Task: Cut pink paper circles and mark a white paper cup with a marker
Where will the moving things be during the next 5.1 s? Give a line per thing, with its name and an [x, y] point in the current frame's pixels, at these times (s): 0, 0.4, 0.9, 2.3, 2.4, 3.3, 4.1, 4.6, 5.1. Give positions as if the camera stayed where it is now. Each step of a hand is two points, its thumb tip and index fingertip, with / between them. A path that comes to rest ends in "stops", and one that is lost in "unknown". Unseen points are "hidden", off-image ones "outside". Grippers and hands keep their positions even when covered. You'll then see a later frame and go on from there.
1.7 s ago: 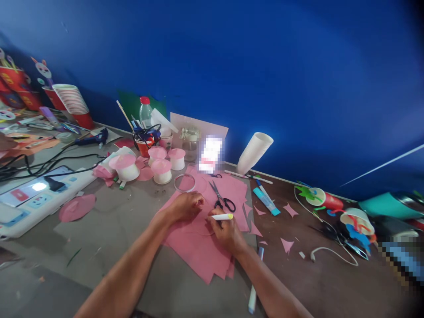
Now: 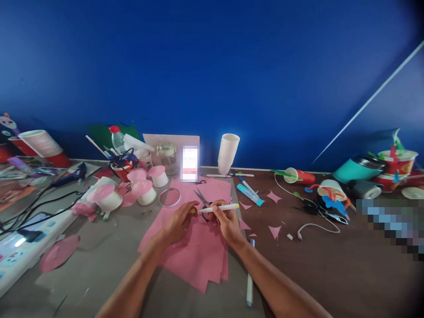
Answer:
white marker with yellow ends: [219, 208] [220, 209] [216, 206] [227, 208] [228, 208] [223, 220] [218, 222] [220, 223] [226, 200]
yellow marker cap: [193, 211] [196, 214] hidden [189, 225] [190, 224] [186, 205] [193, 211] [196, 214] hidden
left hand: [188, 215]/[199, 205] [191, 219]/[202, 204] [193, 224]/[204, 200] [187, 226]/[188, 226] [188, 224]/[188, 224] [186, 199]/[183, 202] [195, 203]/[189, 212] [199, 206]/[191, 217] [184, 207]/[183, 209]
right hand: [211, 202]/[212, 209] [207, 205]/[209, 211] [206, 206]/[208, 213] [212, 201]/[210, 206] [212, 201]/[211, 205] [210, 214]/[197, 219] [200, 219]/[200, 215] [204, 214]/[203, 222] [218, 206]/[218, 192]

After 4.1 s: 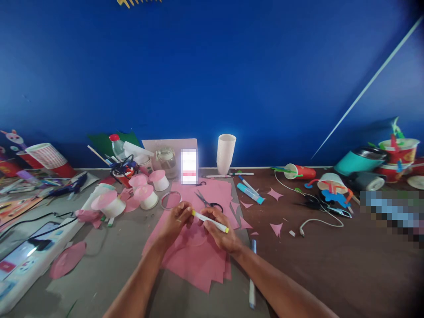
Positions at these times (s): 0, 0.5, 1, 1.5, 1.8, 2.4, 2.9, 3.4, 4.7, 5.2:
white marker with yellow ends: [211, 222] [214, 223] [223, 200] [202, 191] stops
pink paper circle: [194, 233] [194, 233] [194, 233] [194, 233] [194, 233] [194, 233] [197, 234] [199, 224] [184, 197] [182, 196]
left hand: [195, 205]/[190, 214] [199, 207]/[192, 219] [185, 209]/[184, 211] [189, 227]/[189, 223] [188, 225]/[187, 223] [196, 230]/[192, 225] [193, 229]/[193, 222] [191, 214]/[186, 217] [183, 199]/[177, 203] unknown
right hand: [200, 220]/[200, 216] [203, 215]/[203, 223] [219, 206]/[218, 192] [219, 208]/[217, 190] [216, 207]/[215, 192] [214, 209]/[209, 199] [214, 208]/[210, 199] [213, 207]/[210, 201] [212, 213]/[212, 211] [214, 217]/[213, 213]

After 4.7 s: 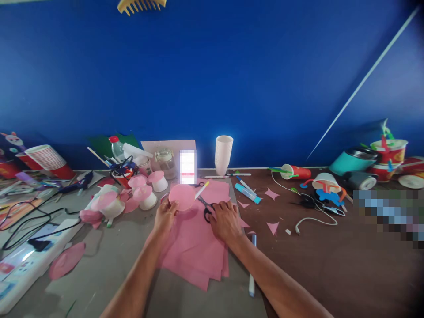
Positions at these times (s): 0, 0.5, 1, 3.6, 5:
black-handled scissors: [207, 208] [208, 213] [206, 213] [200, 221] [199, 223]
pink paper circle: [182, 197] [181, 196] [179, 196] [173, 194] [178, 204]
right hand: [210, 213]/[210, 212] [213, 217]/[211, 213] [211, 219]/[210, 218] [192, 230]/[193, 224] [191, 231]/[194, 225]

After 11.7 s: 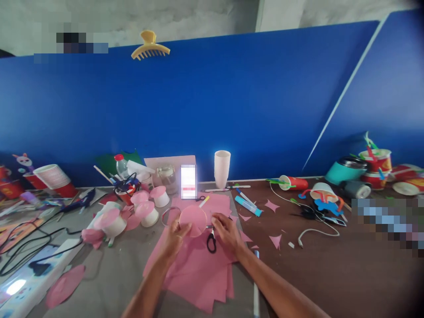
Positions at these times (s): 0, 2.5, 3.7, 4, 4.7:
pink paper circle: [193, 221] [202, 213] [201, 223] [198, 220] [202, 224]
right hand: [212, 221]/[207, 219] [205, 220]/[208, 220] [208, 216]/[211, 221] [209, 222]/[212, 225] [209, 223]/[217, 228]

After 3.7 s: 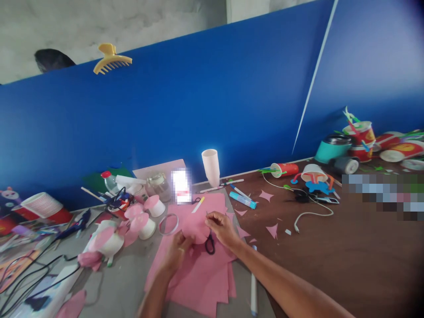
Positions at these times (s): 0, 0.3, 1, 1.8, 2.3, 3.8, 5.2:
pink paper circle: [196, 227] [193, 224] [197, 228] [196, 230] [199, 226] [196, 232] [176, 222]
left hand: [198, 232]/[193, 241] [194, 227]/[188, 236] [200, 231]/[189, 241] [206, 232]/[199, 242] [198, 230]/[192, 240] [201, 231]/[193, 240] [186, 225]/[178, 235]
right hand: [202, 219]/[207, 223] [204, 224]/[208, 227] [205, 225]/[213, 229] [203, 226]/[206, 231] [205, 222]/[214, 227] [202, 230]/[203, 236] [208, 235]/[210, 229]

